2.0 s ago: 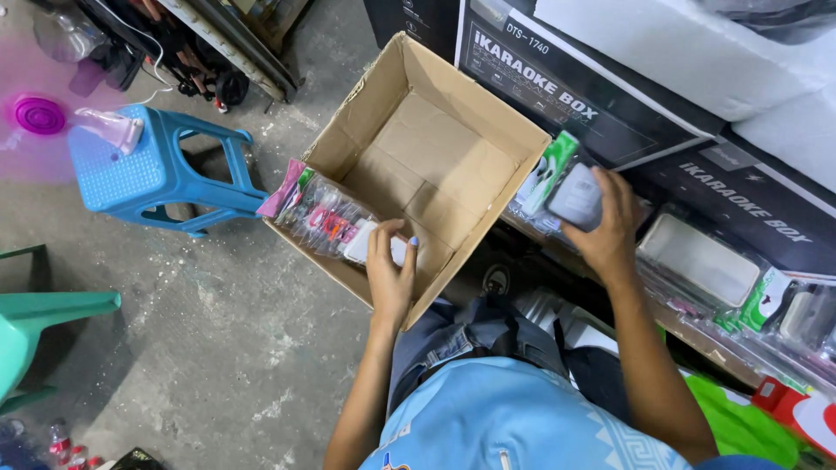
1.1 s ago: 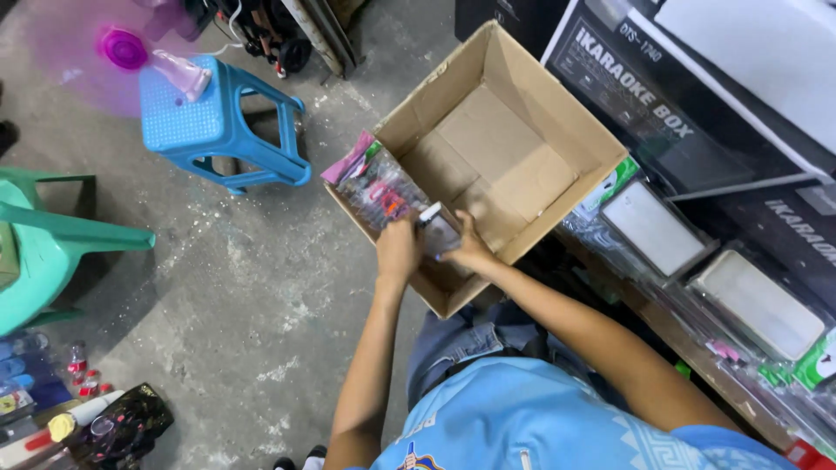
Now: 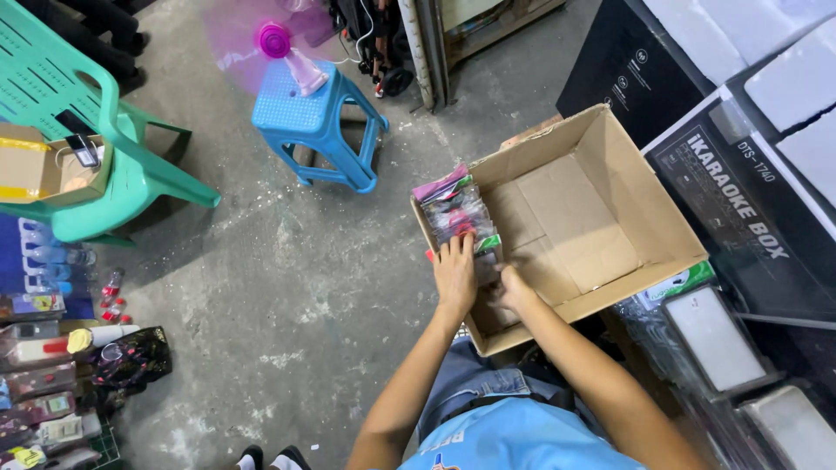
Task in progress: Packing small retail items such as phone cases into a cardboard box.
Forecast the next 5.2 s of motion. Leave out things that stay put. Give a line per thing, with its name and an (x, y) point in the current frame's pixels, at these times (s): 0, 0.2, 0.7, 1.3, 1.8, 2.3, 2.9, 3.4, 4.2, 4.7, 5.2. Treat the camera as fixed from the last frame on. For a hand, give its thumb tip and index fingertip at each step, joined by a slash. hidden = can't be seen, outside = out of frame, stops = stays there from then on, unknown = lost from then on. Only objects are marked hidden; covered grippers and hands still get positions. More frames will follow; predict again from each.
grey phone case in green-topped packet: (487, 260) (490, 257) (508, 247) stops
dark-rimmed phone case in green-topped packet: (712, 337) (712, 337) (712, 337) (722, 310) (611, 293) (514, 272) (496, 278) (491, 272) (522, 276) (529, 278) hidden
phone case in purple-topped packet: hidden hidden hidden hidden (731, 339) (731, 339) (731, 339) (731, 339) (720, 323) (740, 322) (567, 286)
left hand: (467, 264)/(470, 232) (475, 260)/(471, 225) (563, 284)/(562, 243) (568, 301)/(571, 263) (584, 298)/(584, 257) (488, 271)/(486, 258) (481, 278)/(488, 264) (476, 275)/(480, 264) (527, 275)/(527, 249) (549, 283)/(550, 260) (553, 293)/(552, 261)
right hand: (494, 265)/(485, 273) (508, 263)/(505, 255) (688, 326)/(710, 307) (698, 335)/(775, 303) (589, 325)/(653, 276) (522, 308)/(540, 269) (485, 321)/(487, 311) (492, 325)/(486, 297) (688, 349)/(748, 308) (713, 344)/(785, 313) (541, 312)/(598, 260)

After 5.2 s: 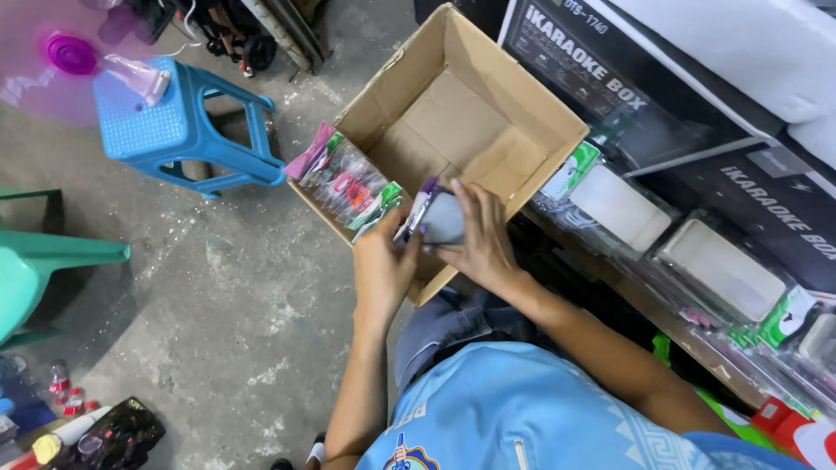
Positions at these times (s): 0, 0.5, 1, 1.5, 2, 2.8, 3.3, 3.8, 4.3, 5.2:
phone case in purple-topped packet: (439, 218) (410, 232) (397, 232) (397, 234) (406, 229) (408, 228) (408, 229) hidden hidden hidden
white phone case in green-topped packet: (617, 205) (617, 205) (617, 205) (617, 205) (603, 192) (608, 176) (570, 165) (373, 195) (371, 236) (405, 209)
white phone case in clear packet: hidden hidden hidden hidden hidden hidden (604, 207) (604, 207) (604, 207) (585, 186)
left hand: (427, 231)/(416, 199) (393, 250)/(396, 229) (378, 247)/(376, 229) (381, 242)/(376, 224) (396, 232)/(386, 209) (412, 222)/(401, 201) (415, 222)/(405, 201) (428, 244)/(408, 191) (394, 255)/(394, 233) (417, 230)/(410, 207)
right hand: (437, 250)/(459, 181) (423, 268)/(428, 254) (419, 277)/(407, 240) (414, 249)/(409, 233) (588, 212)/(610, 176) (586, 210)/(647, 156) (574, 195)/(604, 146) (446, 235)/(485, 172) (421, 239)/(416, 213) (577, 217)/(606, 173)

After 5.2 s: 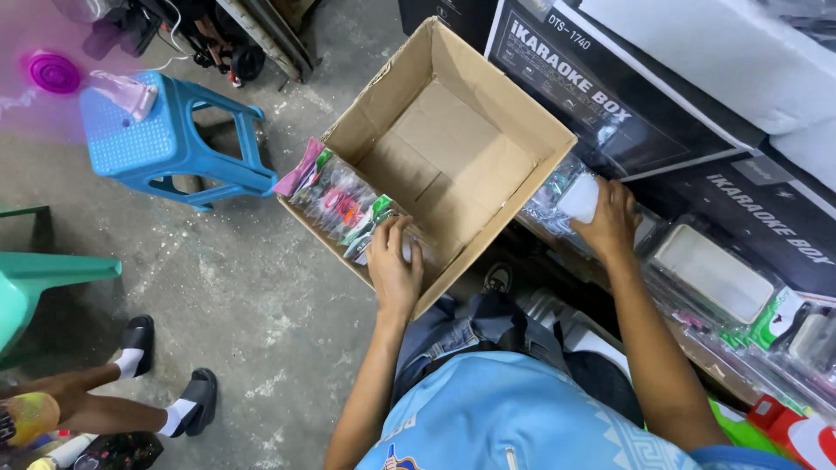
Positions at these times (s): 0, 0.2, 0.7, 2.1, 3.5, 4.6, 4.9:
white phone case in clear packet: (580, 197) (581, 196) (599, 178) (370, 259) (500, 229) hidden hidden
packaged phone case with yellow sticker: hidden hidden hidden (590, 216) (585, 196) (411, 244) (416, 247)
left hand: (413, 241)/(406, 219) (426, 244)/(422, 221) (421, 237)/(413, 216) (368, 242)/(356, 217) (416, 229)/(396, 202) (399, 252)/(396, 221) (402, 262)/(405, 235)
right hand: (572, 220)/(598, 176) (570, 226)/(598, 174) (564, 209)/(634, 146) (429, 218)/(413, 244) (575, 231)/(609, 178) (419, 269)/(429, 207) (423, 251)/(426, 225)

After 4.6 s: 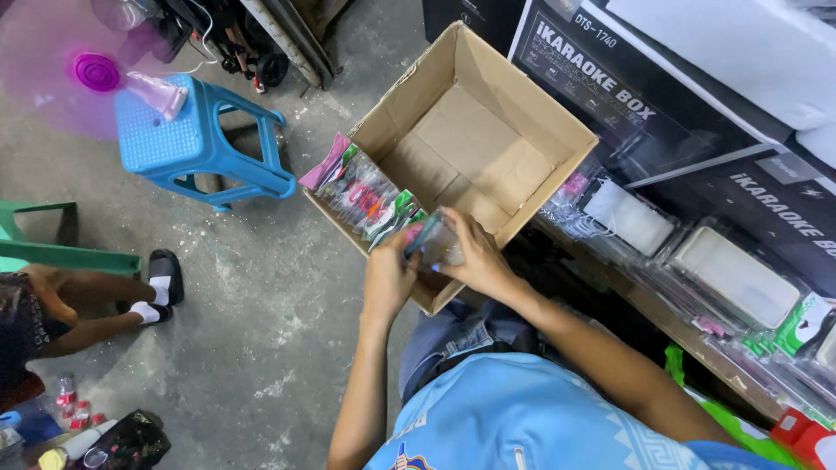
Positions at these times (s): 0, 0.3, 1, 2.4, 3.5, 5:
phone case in clear packet with red label: (627, 218) (627, 218) (627, 218) (474, 241) (416, 268) (423, 238)
clear wrapped phone case with yellow sticker: hidden hidden hidden (608, 220) (608, 220) (585, 210)
left hand: (418, 252)/(416, 221) (420, 263)/(424, 237) (424, 249)/(415, 226) (485, 278)/(449, 204) (409, 276)/(402, 252) (471, 237)/(458, 208)
right hand: (437, 270)/(449, 209) (439, 254)/(443, 228) (565, 201)/(567, 182) (456, 262)/(501, 192) (446, 242)/(438, 219) (567, 239)/(625, 177)

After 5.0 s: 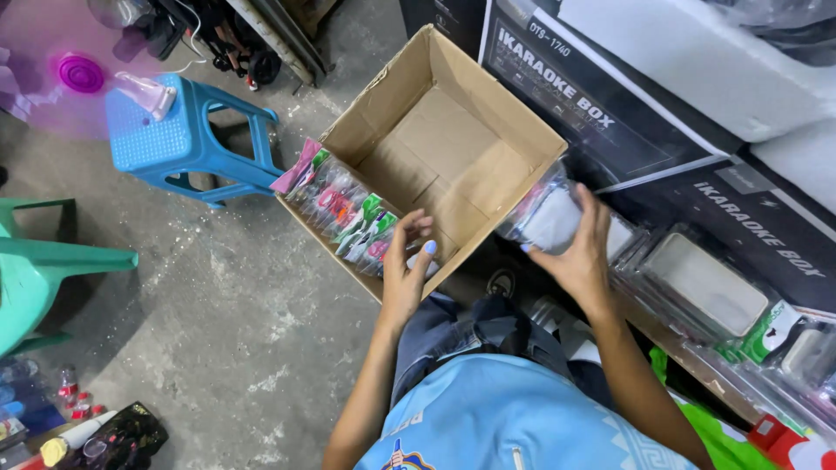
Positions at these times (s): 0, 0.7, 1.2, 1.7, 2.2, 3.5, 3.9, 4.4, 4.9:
clear wrapped phone case with yellow sticker: (550, 218) (408, 264) (406, 270) (410, 253) (414, 256) hidden hidden hidden hidden
phone case in pink-topped clear packet: (617, 238) (617, 238) (617, 238) (617, 238) (598, 204) (484, 220) (386, 267) (398, 272) (394, 274)
left hand: (433, 246)/(421, 217) (394, 273)/(393, 255) (391, 254)/(382, 235) (403, 248)/(395, 231) (474, 247)/(460, 207) (465, 242)/(447, 210) (385, 285)/(376, 254) (394, 285)/(383, 263) (375, 252)/(374, 251)
right hand: (534, 246)/(588, 185) (425, 283)/(433, 252) (417, 299)/(423, 291) (408, 282)/(414, 274) (570, 226)/(584, 201) (476, 261)/(514, 195) (418, 276)/(408, 227) (428, 283)/(444, 270) (410, 305)/(425, 286)

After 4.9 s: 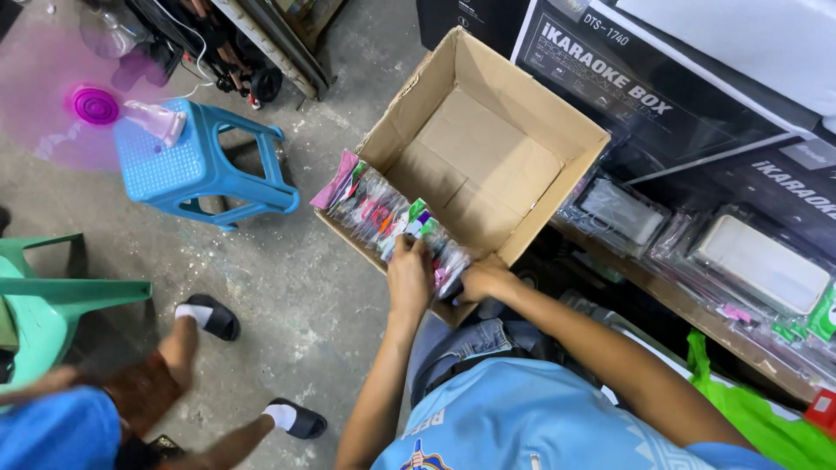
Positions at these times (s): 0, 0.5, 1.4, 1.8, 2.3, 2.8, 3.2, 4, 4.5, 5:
phone case in pink-topped clear packet: (451, 273) (466, 258) (498, 258) (498, 258) hidden hidden hidden hidden hidden hidden
black-edged phone case in pink and yellow packet: (620, 211) (620, 211) (594, 204) (613, 209) (530, 216) (476, 257) (479, 287) (475, 262) (485, 257) (467, 270)
left hand: (427, 252)/(425, 251) (471, 256)/(452, 223) (557, 247)/(559, 214) (569, 234)/(559, 207) (528, 223)/(511, 185) (471, 284)/(461, 248) (462, 275)/(450, 250) (485, 274)/(458, 246) (481, 252)/(473, 224) (531, 233)/(517, 201)
right hand: (458, 304)/(469, 285) (463, 286)/(466, 268) (608, 239)/(632, 184) (612, 238)/(656, 186) (529, 252)/(573, 176) (496, 263)/(486, 231) (502, 275)/(492, 257) (484, 274)/(480, 262) (582, 194)/(579, 183) (609, 223)/(628, 179)

